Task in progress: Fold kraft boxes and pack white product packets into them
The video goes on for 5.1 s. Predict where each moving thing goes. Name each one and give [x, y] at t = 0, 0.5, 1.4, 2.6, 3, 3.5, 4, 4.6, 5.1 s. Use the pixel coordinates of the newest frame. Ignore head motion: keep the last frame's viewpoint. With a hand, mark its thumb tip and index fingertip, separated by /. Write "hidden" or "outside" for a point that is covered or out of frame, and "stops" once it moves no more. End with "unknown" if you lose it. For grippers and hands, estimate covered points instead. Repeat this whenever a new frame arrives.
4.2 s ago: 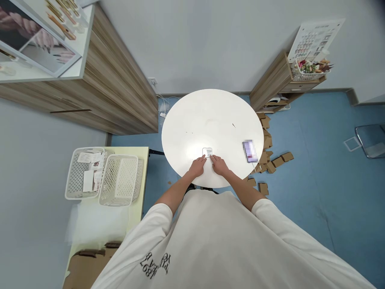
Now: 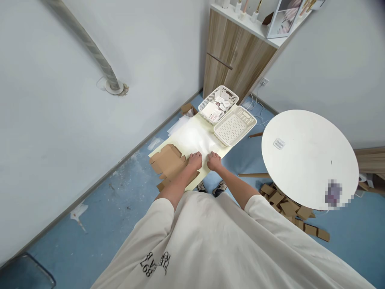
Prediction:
small white product packet: [279, 144] [279, 144] [279, 144] [279, 144] [279, 144] [279, 144] [279, 144] [280, 144] [286, 146]
translucent white foam sheet: [197, 139] [193, 135] [249, 136] [292, 152] [289, 151] [300, 151] stops
left hand: [200, 161]/[203, 156] [200, 155]/[202, 150] [259, 150]/[260, 140] [281, 156]/[283, 152] [281, 156]/[281, 153] [291, 161]/[292, 157] [291, 165]/[293, 164] [282, 147]/[286, 144] [286, 148]/[291, 146]
right hand: [209, 162]/[207, 156] [208, 151]/[205, 145] [291, 149]/[285, 142] [303, 168]/[303, 164] [294, 165]/[290, 160] [300, 167]/[298, 165] [299, 167]/[297, 162] [300, 168]/[296, 163] [303, 173]/[299, 168]

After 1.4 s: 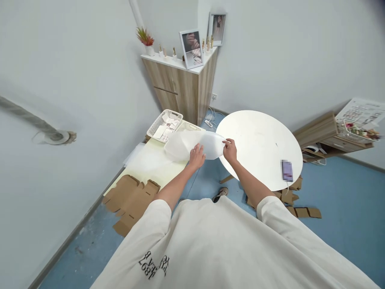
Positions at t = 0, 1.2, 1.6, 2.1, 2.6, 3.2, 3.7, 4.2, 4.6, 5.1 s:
small white product packet: [230, 143] [230, 143] [230, 143] [230, 143] [230, 143] [231, 143] [236, 144] [252, 152] stops
translucent white foam sheet: [196, 145] [242, 147] [240, 146] [248, 144] [252, 145] [250, 145] [250, 144] [253, 143] [253, 143] [255, 146]
left hand: [204, 155]/[204, 146] [233, 153]/[235, 149] [233, 154]/[234, 151] [241, 155]/[242, 151] [244, 159]/[246, 156] [232, 145]/[235, 142] [235, 145]/[239, 142] [251, 155]/[255, 151] [253, 156]/[254, 152] [248, 157]/[251, 156]
right hand: [227, 146]/[222, 142] [254, 158]/[254, 154] [247, 157]/[244, 154] [252, 158]/[251, 156] [251, 158]/[250, 154] [252, 158]/[249, 155] [256, 162]/[252, 159] [257, 166]/[254, 162] [258, 163]/[254, 162] [260, 161]/[258, 162]

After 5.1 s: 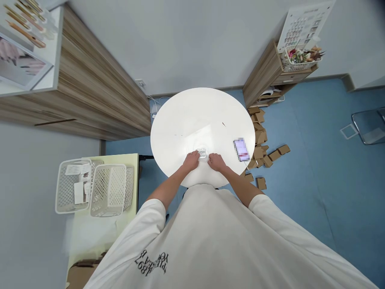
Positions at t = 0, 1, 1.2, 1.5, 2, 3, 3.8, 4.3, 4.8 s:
left hand: [196, 162]/[200, 158] [186, 158]/[189, 153] [190, 155]/[194, 149] [197, 159]/[202, 153] [198, 163]/[200, 156] [196, 151]/[197, 150] [196, 161]/[196, 160] [195, 153]/[196, 150] [194, 156]/[197, 149]
right hand: [210, 160]/[209, 160] [206, 150]/[207, 151] [205, 149]/[207, 151] [206, 149]/[206, 150] [204, 163]/[201, 158] [205, 156]/[203, 147] [202, 162]/[201, 158] [209, 154]/[211, 147] [206, 153]/[212, 149]

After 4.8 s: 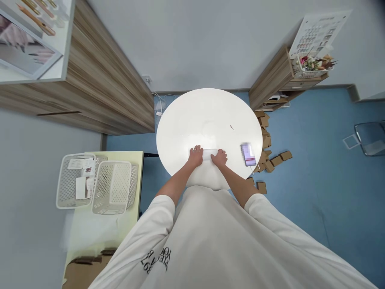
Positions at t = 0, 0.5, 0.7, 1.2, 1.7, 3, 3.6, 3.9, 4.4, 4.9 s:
small white product packet: [207, 154] [202, 154] [202, 154] [199, 154] [197, 155] [204, 153] [204, 155] [204, 154] [203, 159] [202, 162]
translucent white foam sheet: [205, 149] [201, 149] [202, 148] [197, 147] [196, 149] [203, 146] [203, 146] [203, 146] [203, 152] [201, 156]
left hand: [200, 157]/[203, 151] [200, 167]/[205, 158] [200, 167]/[206, 158] [197, 166]/[204, 159] [192, 159]/[186, 155] unknown
right hand: [213, 155]/[218, 152] [212, 155]/[215, 154] [213, 155]/[213, 154] [208, 155]/[205, 154] [205, 159]/[204, 152] [209, 162]/[204, 154] [211, 162]/[204, 156] [211, 162]/[204, 156] [209, 169]/[203, 164] [207, 169]/[203, 164]

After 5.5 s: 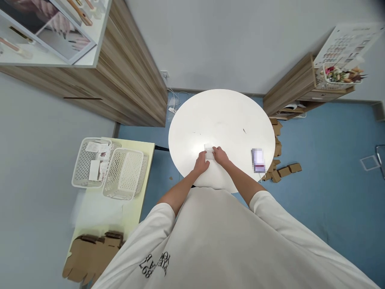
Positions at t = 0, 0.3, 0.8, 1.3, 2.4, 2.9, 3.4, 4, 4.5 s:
small white product packet: [209, 154] [209, 153] [205, 151] [187, 146] stops
translucent white foam sheet: [209, 152] [209, 153] [205, 151] [187, 146] stops
flat kraft box blank: [90, 257] [90, 257] [90, 257] [90, 257] [90, 257] [90, 257] [90, 257] [100, 255] [90, 264]
left hand: [207, 161]/[207, 152] [207, 164]/[209, 155] [202, 162]/[203, 152] [183, 159]/[185, 148] [189, 190]/[189, 178] [161, 225]/[157, 213] [114, 274]/[107, 267] [110, 283]/[110, 273] outside/[94, 285]
right hand: [214, 152]/[213, 149] [215, 153]/[214, 151] [208, 159]/[208, 151] [190, 157]/[189, 148] [199, 187]/[197, 178] [170, 216]/[165, 207] [121, 260]/[115, 255] [112, 267]/[110, 263] [98, 275]/[100, 268]

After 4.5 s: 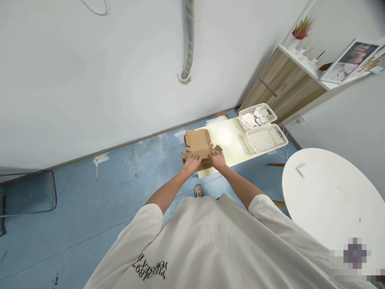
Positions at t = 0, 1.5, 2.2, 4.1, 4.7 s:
flat kraft box blank: [200, 149] [331, 165] [350, 197] [328, 196] [327, 196]
left hand: [197, 163]/[201, 159] [334, 179]/[341, 176] [340, 197]/[345, 202] [321, 201]/[330, 203] [320, 200]/[328, 202]
right hand: [212, 159]/[208, 157] [350, 187]/[351, 176] [354, 215]/[350, 207] [357, 210]/[343, 208] [328, 209]/[336, 202]

